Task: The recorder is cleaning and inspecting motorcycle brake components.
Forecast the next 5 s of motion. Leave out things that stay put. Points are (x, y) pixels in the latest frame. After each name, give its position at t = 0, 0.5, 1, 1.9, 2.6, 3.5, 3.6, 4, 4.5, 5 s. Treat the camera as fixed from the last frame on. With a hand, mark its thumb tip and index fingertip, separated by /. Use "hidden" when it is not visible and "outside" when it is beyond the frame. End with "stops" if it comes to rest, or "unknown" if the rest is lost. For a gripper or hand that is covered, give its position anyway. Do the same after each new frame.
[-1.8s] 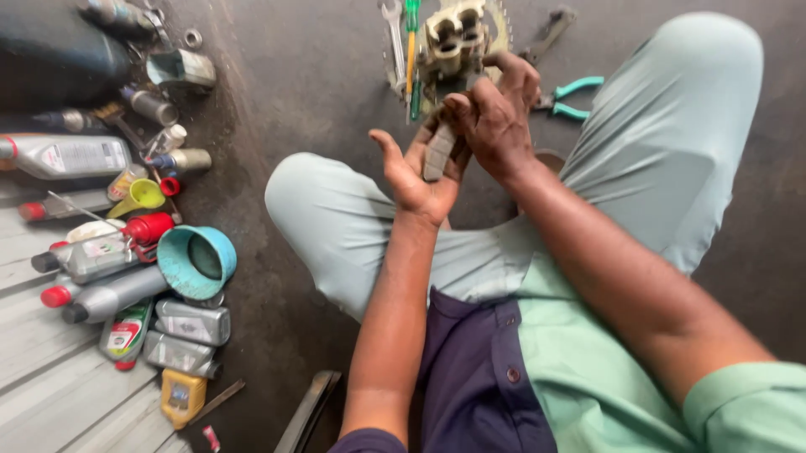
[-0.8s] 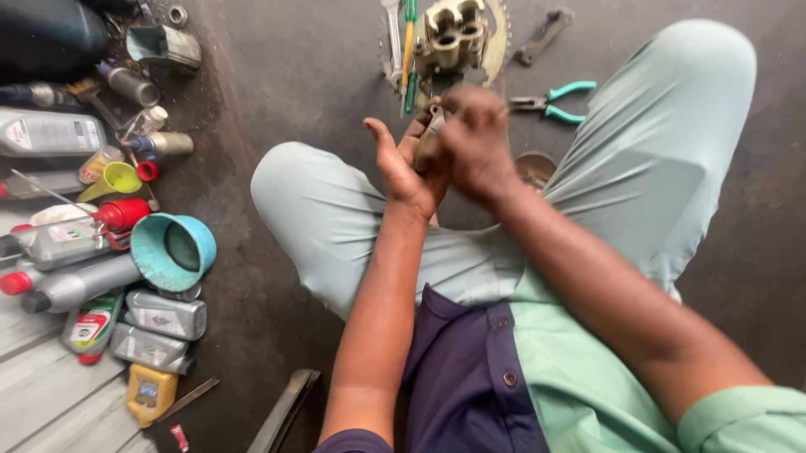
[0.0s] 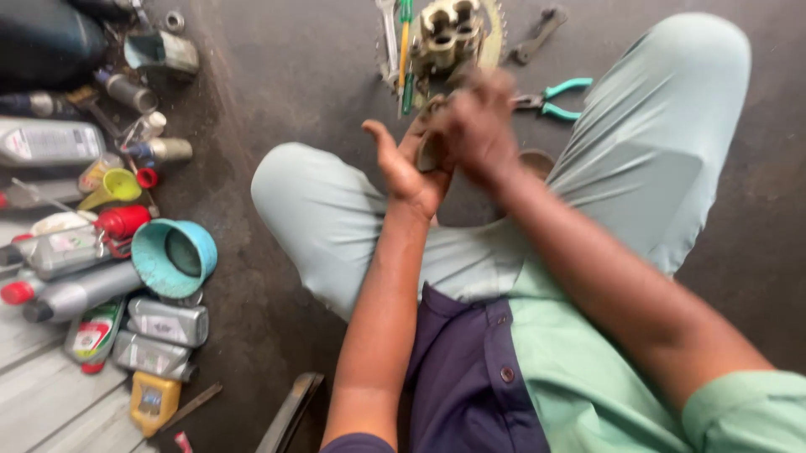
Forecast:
right hand: (448, 104)/(462, 104) (442, 104)/(463, 113) (421, 133)/(439, 134) (443, 107)/(464, 108) (431, 128)/(445, 128) (437, 135)/(443, 125) (453, 106)/(461, 103) (440, 131)/(446, 132) (438, 104)/(459, 117) (437, 124)/(447, 127)

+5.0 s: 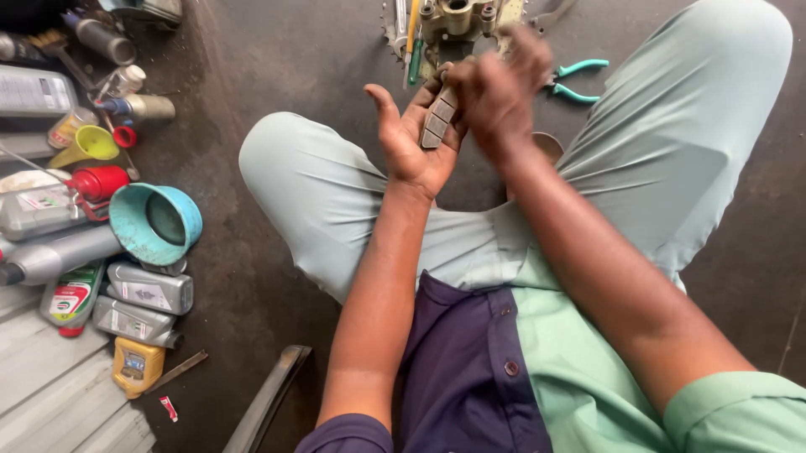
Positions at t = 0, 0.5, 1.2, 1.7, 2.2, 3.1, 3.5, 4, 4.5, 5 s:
right hand: (448, 99)/(459, 104) (439, 108)/(454, 98) (450, 75)/(471, 82) (463, 60)/(482, 76) (447, 103)/(454, 93) (457, 75)/(474, 79) (454, 79)/(473, 78) (462, 97)/(463, 86) (439, 118)/(447, 115) (461, 56)/(479, 63)

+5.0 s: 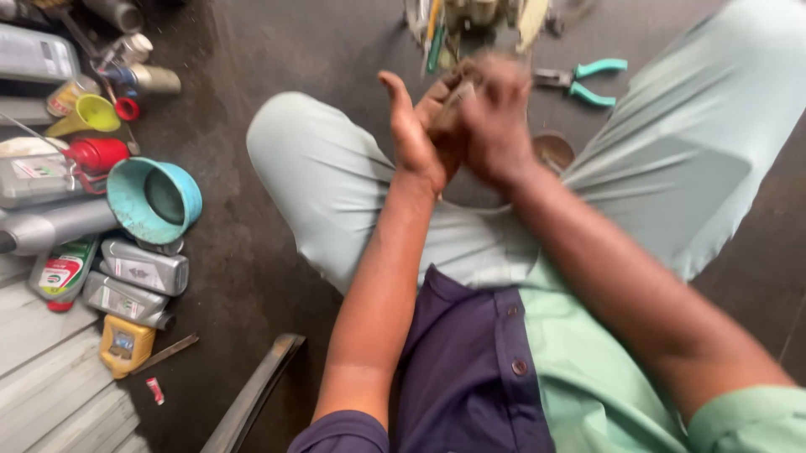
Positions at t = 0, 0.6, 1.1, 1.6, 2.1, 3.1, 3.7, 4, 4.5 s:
right hand: (481, 36)/(499, 45) (473, 75)/(483, 60) (490, 57)/(502, 50) (473, 66)/(491, 66) (467, 73)/(467, 78) (458, 79)/(469, 82) (469, 87)/(478, 57) (467, 93)/(479, 79) (478, 57)/(476, 50)

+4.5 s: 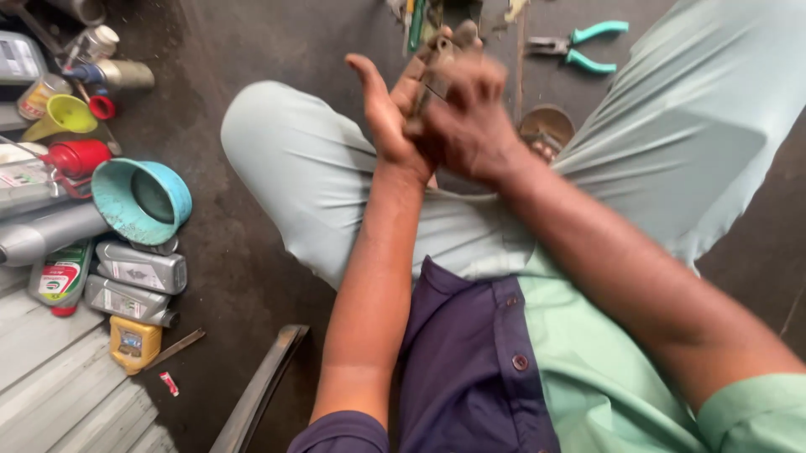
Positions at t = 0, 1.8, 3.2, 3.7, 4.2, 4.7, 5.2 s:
grooved grey brake pad: (431, 91) (444, 103) (440, 105) (437, 91) (434, 101) (442, 104) (441, 94)
orange-brown sandpaper piece: hidden (480, 52) hidden hidden hidden hidden (451, 44)
left hand: (349, 57)/(451, 30) (359, 69)/(457, 50) (359, 63)/(459, 47) (360, 55)/(468, 32) (358, 68)/(460, 46) (355, 78)/(450, 57) (352, 64)/(451, 44)
right hand: (462, 36)/(461, 28) (505, 41)/(504, 55) (456, 85)/(453, 60) (451, 86)/(458, 68) (477, 25)/(480, 23) (471, 45)/(470, 47) (451, 41)/(469, 32)

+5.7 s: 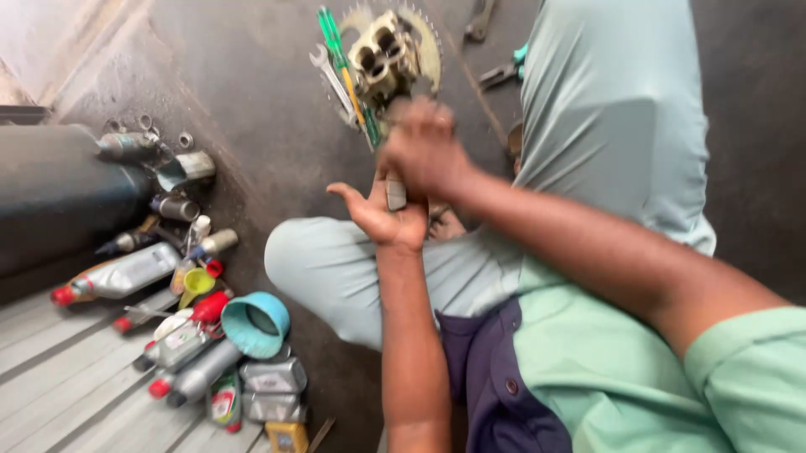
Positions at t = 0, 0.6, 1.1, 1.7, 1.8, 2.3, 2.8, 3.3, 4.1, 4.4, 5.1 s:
grooved grey brake pad: (395, 191) (397, 172) (374, 170) (377, 155) (383, 152) (431, 91) (412, 92) (424, 93) stops
orange-brown sandpaper piece: (407, 106) (432, 62) (397, 104) hidden hidden hidden hidden hidden outside hidden hidden
left hand: (328, 185)/(390, 141) (362, 161)/(388, 143) (328, 174)/(354, 148) (327, 173)/(350, 133) (326, 171)/(350, 131) (338, 160)/(363, 134) (343, 160)/(367, 137) (339, 162)/(374, 136) (399, 152)/(378, 140) (393, 149)/(386, 139) (397, 132)/(394, 123)
right hand: (390, 117)/(399, 117) (448, 30)/(441, 58) (392, 87)/(396, 92) (377, 156)/(391, 152) (379, 151)/(394, 147) (433, 104)/(448, 87) (414, 83)/(420, 72) (365, 160)/(358, 148) outside outside outside

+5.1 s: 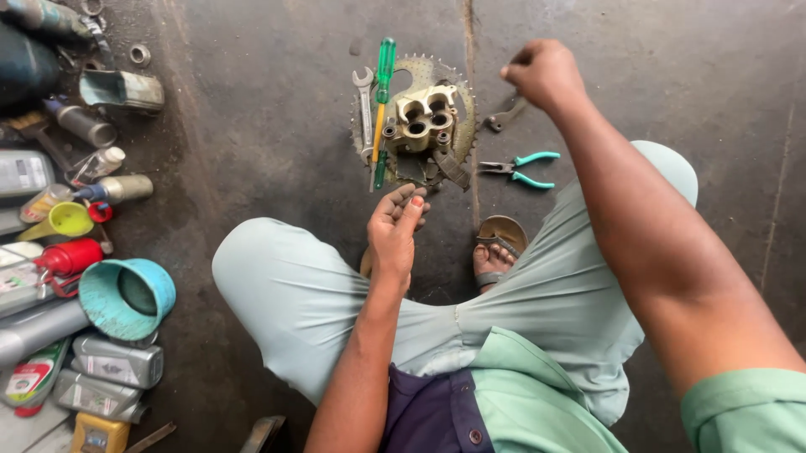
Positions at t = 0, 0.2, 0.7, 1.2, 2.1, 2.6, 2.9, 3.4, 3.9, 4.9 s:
orange-brown sandpaper piece: hidden hidden hidden hidden hidden hidden hidden (540, 227) (483, 320) (383, 163)
metal caliper bracket with pins: (508, 113) (508, 113) (508, 113) (504, 109) (528, 23) (432, 268) (425, 292) (416, 313) (440, 371) (343, 183)
left hand: (417, 204)/(413, 190) (415, 207)/(417, 196) (421, 213)/(425, 202) (432, 212)/(437, 201) (416, 190)/(428, 173) (425, 310)/(427, 216) (432, 300)/(421, 233) (423, 317)/(420, 257) (422, 375)/(468, 328) (336, 157)/(336, 147)
right hand: (499, 83)/(509, 77) (526, 83)/(538, 75) (517, 101)/(529, 97) (527, 93)/(544, 94) (561, 5)/(572, 4) (464, 243)/(471, 231) (466, 288)/(462, 261) (550, 232)/(553, 212) (519, 301)/(521, 281) (489, 206)/(490, 166)

